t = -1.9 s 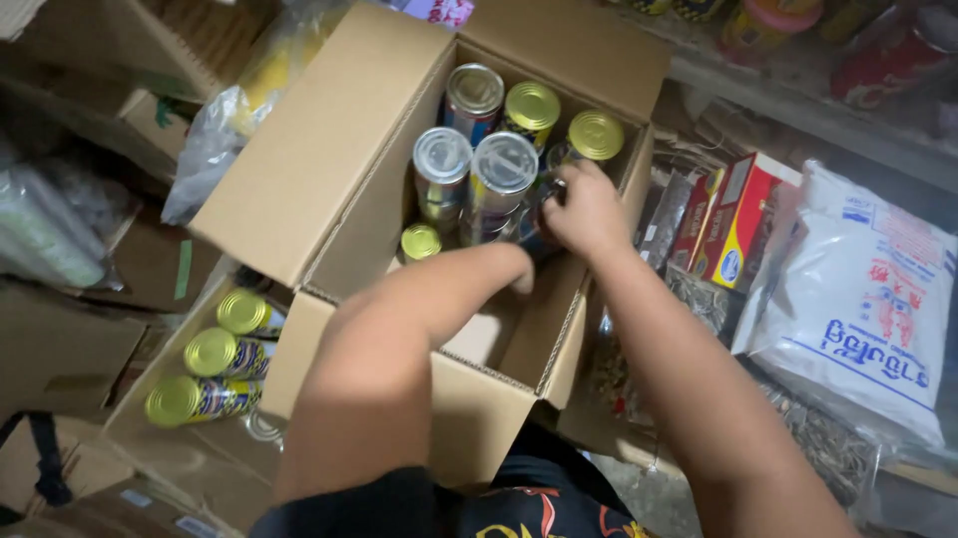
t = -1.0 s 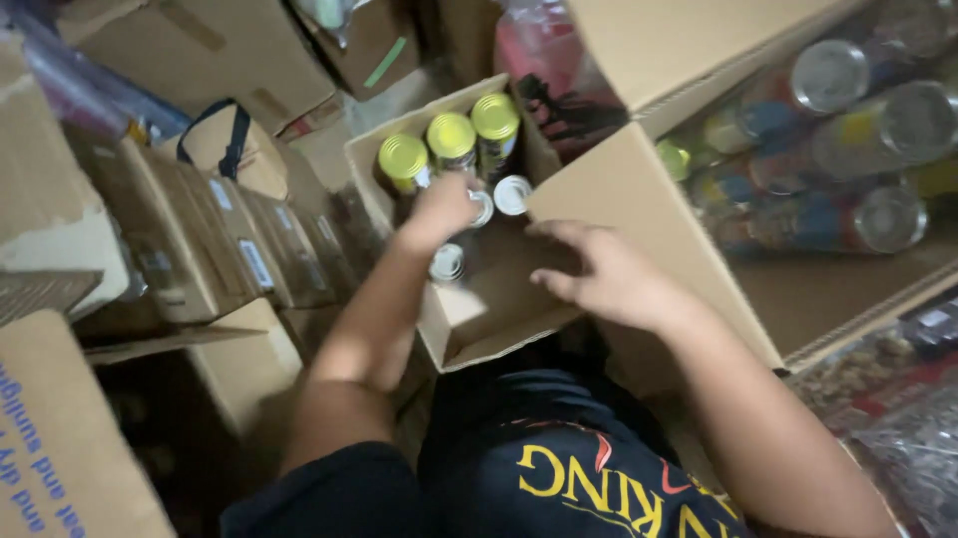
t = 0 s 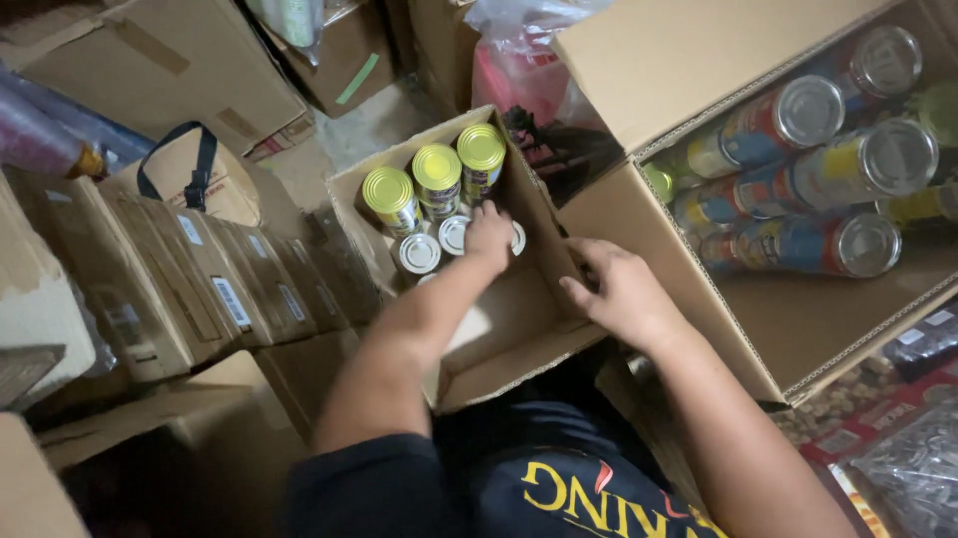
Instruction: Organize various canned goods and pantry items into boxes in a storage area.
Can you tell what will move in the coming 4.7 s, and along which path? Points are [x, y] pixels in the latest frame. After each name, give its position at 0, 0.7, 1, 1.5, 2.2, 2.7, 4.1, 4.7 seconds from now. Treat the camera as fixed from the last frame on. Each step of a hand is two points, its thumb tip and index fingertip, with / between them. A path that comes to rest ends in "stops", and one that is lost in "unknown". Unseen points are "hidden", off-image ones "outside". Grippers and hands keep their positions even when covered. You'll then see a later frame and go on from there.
blue and yellow can: [512, 238] [550, 269] [568, 272] [586, 284] [842, 238] outside [915, 237] [889, 246]
blue and red milk can: [455, 235] [455, 235] [457, 225] [463, 201] [477, 140] [891, 137] [775, 278] [728, 290]
left hand: [508, 224]/[497, 212] [519, 214]/[545, 239] [497, 234]/[487, 222] [482, 237]/[479, 224] [485, 189]/[444, 75] [823, 182]/outside [738, 277]/[804, 256] [718, 285]/[738, 287]
right hand: [565, 283]/[566, 240] [562, 312]/[569, 236] [577, 320]/[582, 247] [606, 325]/[614, 239] outside/[882, 211] outside [881, 301]/[953, 274] [829, 335]/[835, 339]

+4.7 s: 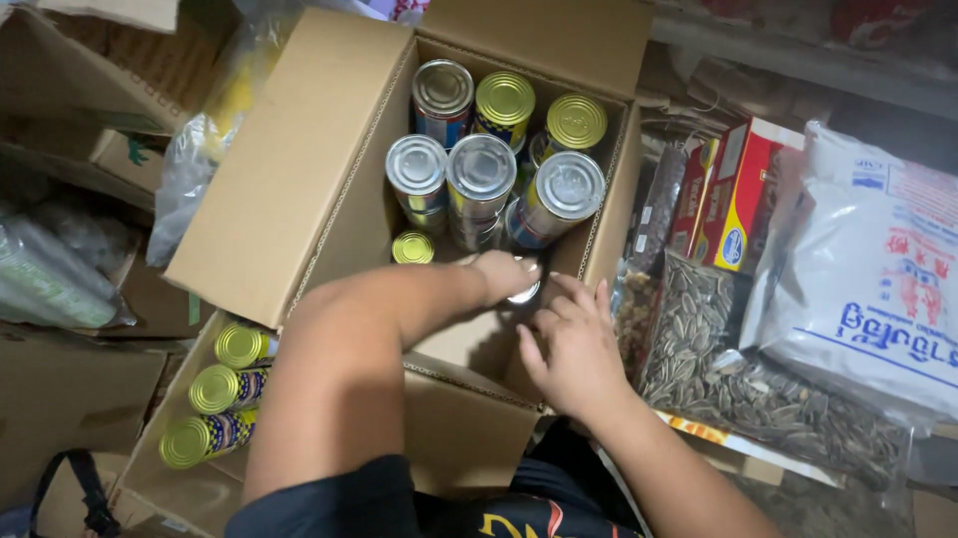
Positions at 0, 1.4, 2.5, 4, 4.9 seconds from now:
blue and red milk can: hidden hidden hidden [335, 441] [349, 413]
blue and red milk can: [327, 461] [327, 461] [327, 461] [327, 461] [291, 498]
left hand: [512, 288]/[529, 276] [551, 247]/[511, 236] [309, 443]/[305, 434] [283, 448]/[317, 405] [282, 537]/[275, 455]
right hand: [524, 334]/[538, 328] [532, 335]/[536, 325] [325, 487]/[310, 446] [331, 521]/[263, 466] [354, 504]/[310, 369]

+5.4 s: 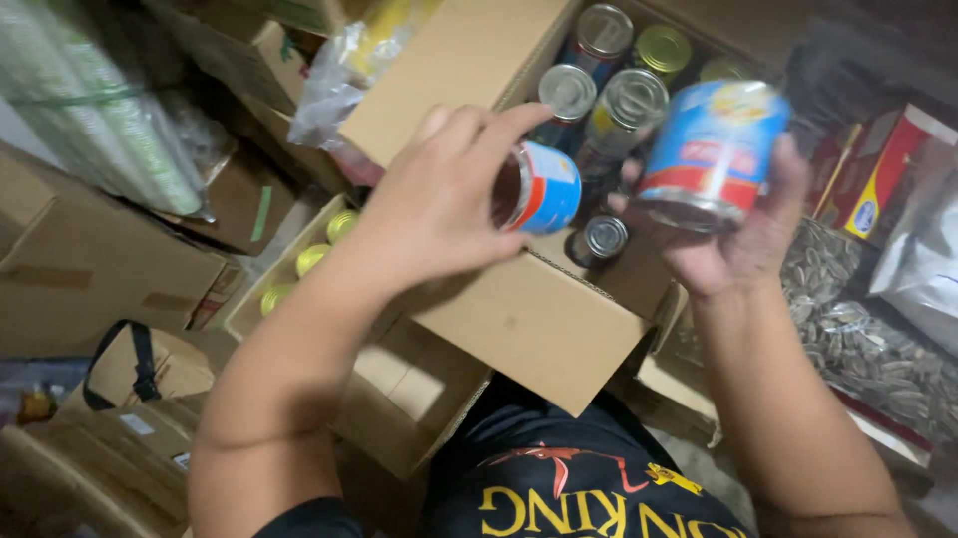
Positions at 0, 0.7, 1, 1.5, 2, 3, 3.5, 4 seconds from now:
blue and red milk can: [709, 155] [592, 255] [622, 240] [603, 230] hidden hidden hidden hidden
blue and red milk can: [536, 188] [556, 204] [554, 202] [557, 203] [642, 241] [629, 220] stops
gold-lidded checkered can: [516, 195] [516, 195] [516, 195] [516, 195] [516, 195] [498, 197] [490, 198] [590, 215]
left hand: [518, 234]/[539, 107] [534, 219]/[566, 171] [527, 214]/[568, 159] [532, 215]/[578, 158] [635, 226]/[680, 205] [546, 210]/[543, 207] [505, 213]/[499, 208] [560, 240]/[555, 196]
right hand: [803, 152]/[694, 118] [606, 257]/[592, 242] [597, 257]/[588, 247] [631, 239]/[630, 230] [692, 270]/[684, 238] [675, 281]/[675, 253] [667, 282]/[670, 256] [670, 275]/[672, 251]

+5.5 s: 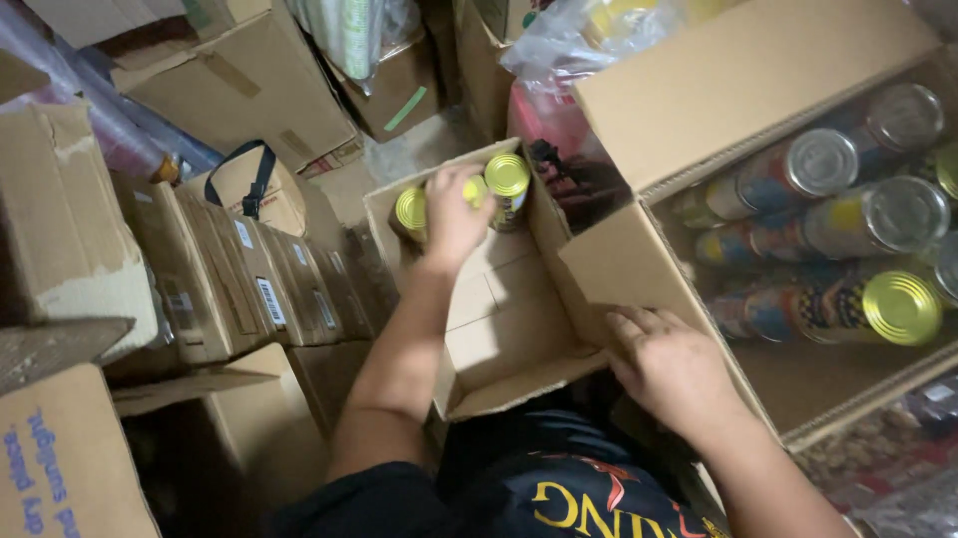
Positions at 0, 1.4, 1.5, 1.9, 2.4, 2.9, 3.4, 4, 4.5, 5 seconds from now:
gold-lidded checkered can: [470, 193] [677, 307] [714, 302] [825, 307] [893, 358] [931, 265] hidden hidden hidden hidden
gold-lidded checkered can: [507, 181] [507, 181] [507, 181] [522, 181] [480, 189] [811, 132] [777, 165] [759, 178] [764, 198] [745, 233]
left hand: [486, 188]/[476, 165] [664, 355]/[649, 223] [643, 292]/[631, 188] [548, 206]/[505, 157] [503, 192]/[448, 170] [812, 173]/[798, 59] [793, 209]/[790, 107] [780, 214]/[791, 101] [767, 240]/[791, 109] [737, 185]/[802, 115]
right hand: [610, 362]/[611, 318] [666, 357]/[714, 270] [702, 357]/[752, 275] [799, 346]/[820, 271] [871, 405]/[893, 307] [856, 293]/outside [702, 232]/[717, 221] [723, 229]/[731, 218] [754, 224]/[809, 108] [712, 274]/[705, 244]

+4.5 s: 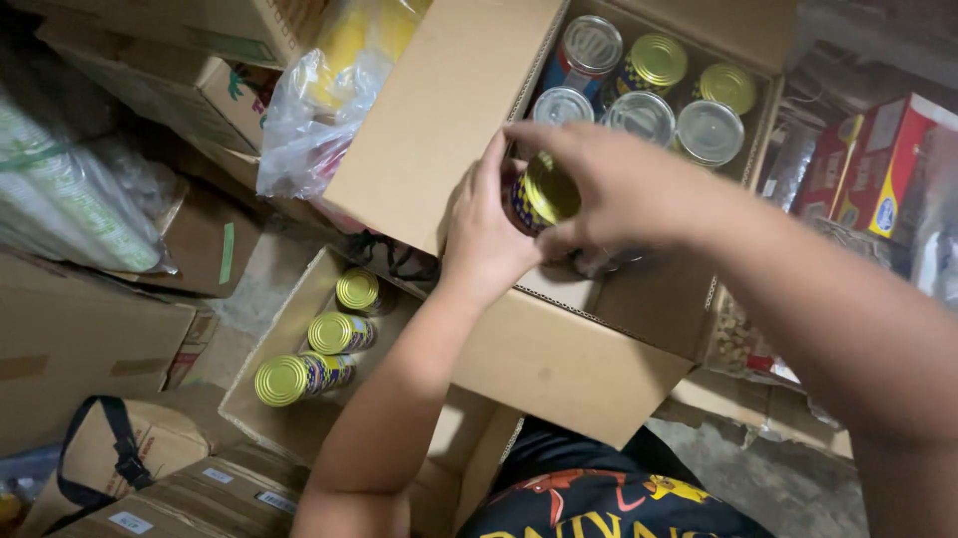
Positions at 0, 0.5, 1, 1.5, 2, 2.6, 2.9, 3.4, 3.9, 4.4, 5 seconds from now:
gold-lidded checkered can: [542, 194] [558, 213] [570, 225] stops
left hand: [567, 230]/[502, 127] [513, 206]/[512, 133] [521, 196]/[524, 144] [518, 196]/[521, 154] [520, 196]/[519, 155] [516, 199]/[517, 156] [517, 198]/[517, 158] [513, 197]/[514, 161] [515, 186]/[509, 153] [367, 279]/[349, 264] [393, 296]/[343, 271]
right hand: [544, 243]/[512, 124] [563, 244]/[542, 221] [524, 268]/[510, 231] [462, 267]/[452, 228] [508, 261]/[501, 229] [540, 245]/[535, 218] [550, 249]/[545, 224] [540, 211]/[537, 188] [541, 249]/[534, 230] [528, 363]/[505, 332] [539, 353]/[509, 332]

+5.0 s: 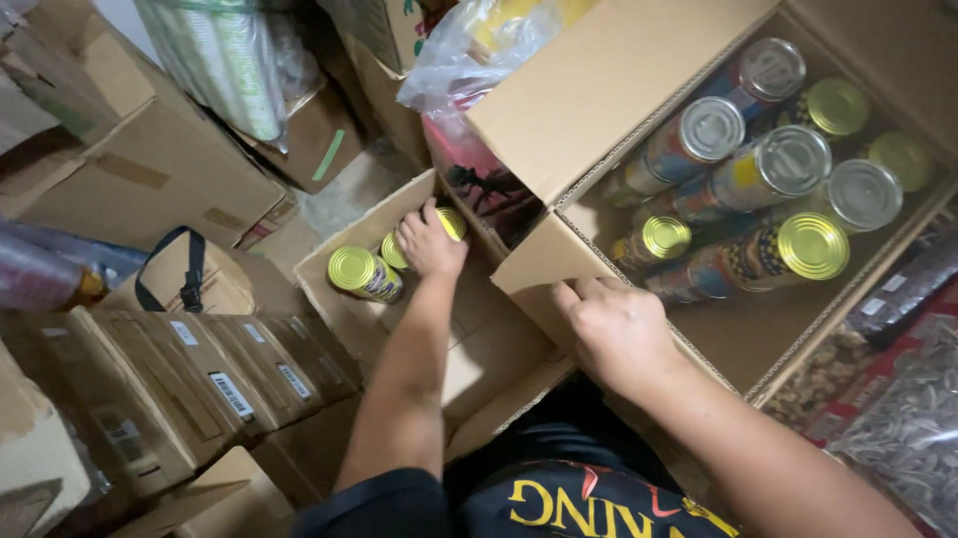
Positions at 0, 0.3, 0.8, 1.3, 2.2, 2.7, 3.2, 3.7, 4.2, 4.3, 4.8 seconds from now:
gold-lidded checkered can: [448, 224] [429, 223] [536, 286] [754, 188] [684, 230] [767, 240] hidden hidden hidden hidden hidden
gold-lidded checkered can: [395, 250] [396, 248] [398, 245] [399, 243] [426, 211] [709, 203] [766, 203] [777, 190] [782, 176] [783, 176] [767, 180]
left hand: [462, 240]/[428, 198] [453, 233]/[397, 186] [471, 242]/[459, 172] [434, 251]/[431, 238] [446, 254]/[414, 142] [711, 254]/[733, 136] [741, 237]/[782, 160] [742, 222]/[785, 161] [749, 198]/[790, 147] [748, 203]/[787, 143] [748, 217]/[758, 142]
right hand: [585, 323]/[565, 292] [559, 307]/[549, 274] [526, 340]/[554, 227] [736, 220]/[807, 143] [683, 227]/[677, 204] [771, 237]/[754, 182] [793, 250]/[809, 196] [797, 253]/[805, 203] stops

